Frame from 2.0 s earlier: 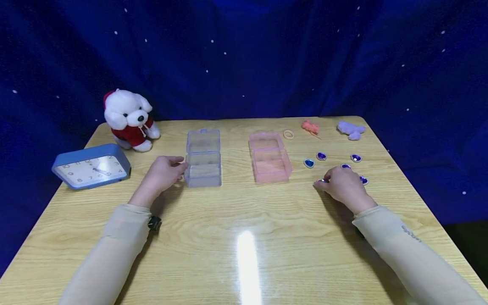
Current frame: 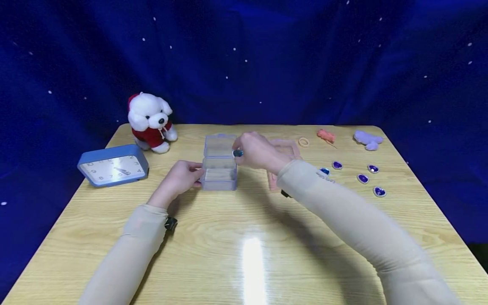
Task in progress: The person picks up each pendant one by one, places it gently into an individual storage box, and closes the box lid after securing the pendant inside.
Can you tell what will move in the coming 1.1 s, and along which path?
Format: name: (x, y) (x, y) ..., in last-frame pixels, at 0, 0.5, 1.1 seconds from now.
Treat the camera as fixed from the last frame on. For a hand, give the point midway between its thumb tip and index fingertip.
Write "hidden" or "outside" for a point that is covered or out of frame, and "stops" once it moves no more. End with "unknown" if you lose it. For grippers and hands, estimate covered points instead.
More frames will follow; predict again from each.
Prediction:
blue heart pendant: (238, 153) (210, 169) (211, 177)
right hand: (240, 155) (217, 170) (236, 144)

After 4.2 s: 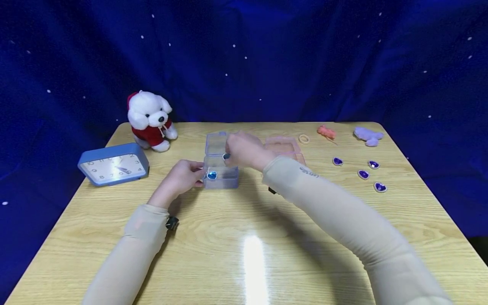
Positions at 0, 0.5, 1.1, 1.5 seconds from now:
blue heart pendant: (226, 157) (221, 170) (223, 176) (223, 176)
right hand: (234, 161) (228, 170) (238, 158) (307, 128)

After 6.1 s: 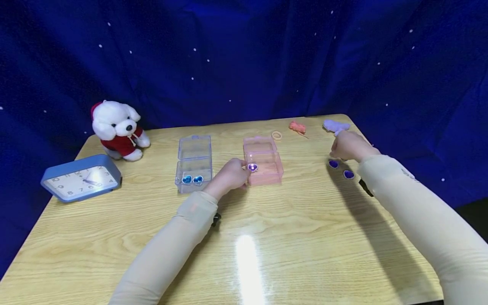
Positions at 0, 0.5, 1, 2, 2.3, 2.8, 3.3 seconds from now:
purple heart pendant: (333, 164) (333, 163) (333, 162) (266, 158) (259, 165) (257, 172) (255, 178)
right hand: (332, 154) (331, 165) (331, 166) (268, 161) (262, 168) (261, 172) (285, 143)

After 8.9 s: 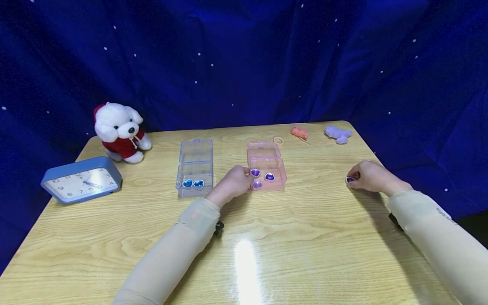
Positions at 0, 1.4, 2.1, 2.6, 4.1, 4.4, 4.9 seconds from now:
purple heart pendant: (350, 180) (293, 160) (273, 168) hidden (275, 186) stops
right hand: (346, 181) (297, 162) (280, 172) (278, 177) (278, 143) (277, 137) (285, 139)

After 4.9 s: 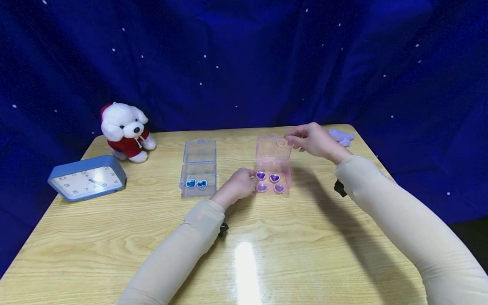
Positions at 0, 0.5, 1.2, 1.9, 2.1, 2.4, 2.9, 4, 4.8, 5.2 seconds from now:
left hand: (260, 175) (255, 170) (268, 185) (266, 181) (266, 182) (269, 181) (191, 158) (189, 175) (189, 174) (180, 166)
right hand: (288, 141) (288, 169) (284, 181) (280, 180) (281, 180) (280, 178) (250, 142) (218, 142) (209, 159) (215, 176)

